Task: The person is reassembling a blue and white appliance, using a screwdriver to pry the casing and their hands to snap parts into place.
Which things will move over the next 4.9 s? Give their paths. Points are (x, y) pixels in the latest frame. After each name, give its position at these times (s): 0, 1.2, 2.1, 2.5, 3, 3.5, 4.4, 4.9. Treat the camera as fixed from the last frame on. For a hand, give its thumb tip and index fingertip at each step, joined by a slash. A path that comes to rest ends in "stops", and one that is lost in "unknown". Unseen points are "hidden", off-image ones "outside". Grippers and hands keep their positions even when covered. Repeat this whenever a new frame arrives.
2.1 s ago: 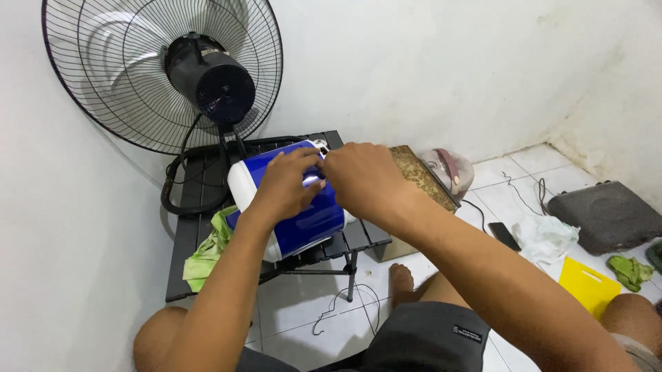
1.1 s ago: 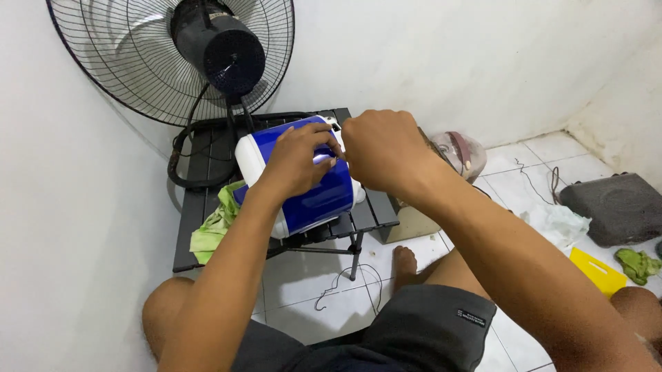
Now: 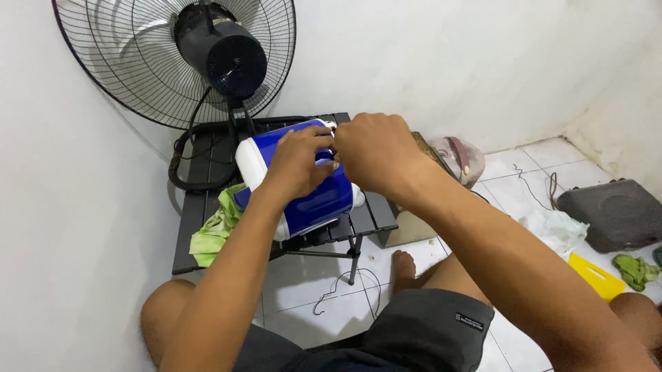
left hand: (335, 167)/(336, 160) (338, 166)/(343, 145) (334, 165)/(337, 154) (335, 173)/(333, 153) (335, 174)/(331, 152) (332, 171)/(331, 149) (339, 188)/(326, 129) (340, 187)/(327, 127)
right hand: (365, 145)/(358, 156) (361, 147)/(359, 150) (358, 152)/(357, 156) (369, 156)/(363, 151) (359, 154)/(352, 152) (361, 148)/(351, 144) (366, 142)/(356, 141) (363, 153)/(356, 154)

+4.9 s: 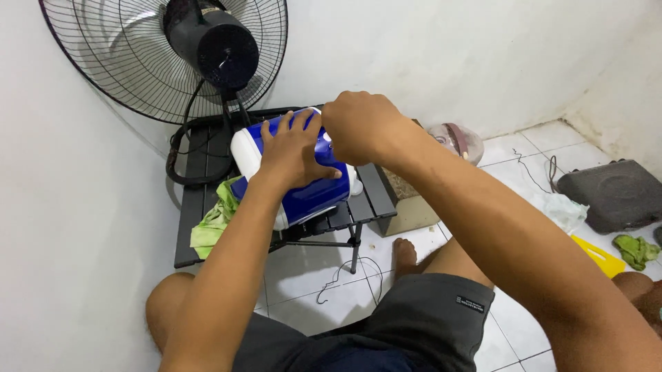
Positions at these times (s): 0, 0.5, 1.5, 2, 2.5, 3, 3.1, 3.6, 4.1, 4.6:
right hand: (357, 142)/(350, 142) (350, 131)/(342, 134) (345, 132)/(336, 127) (351, 149)/(343, 131) (343, 140)/(347, 126) (355, 139)/(347, 130) (356, 138)/(346, 130) (361, 141)/(340, 133) (349, 141)/(357, 135) (352, 149)/(346, 135)

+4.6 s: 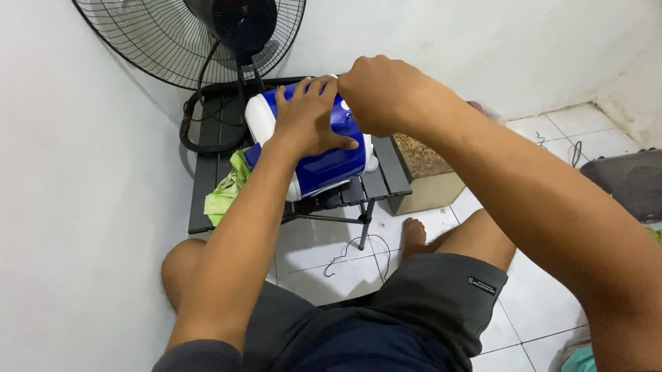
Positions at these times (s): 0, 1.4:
right hand: (371, 118)/(366, 104) (375, 104)/(374, 100)

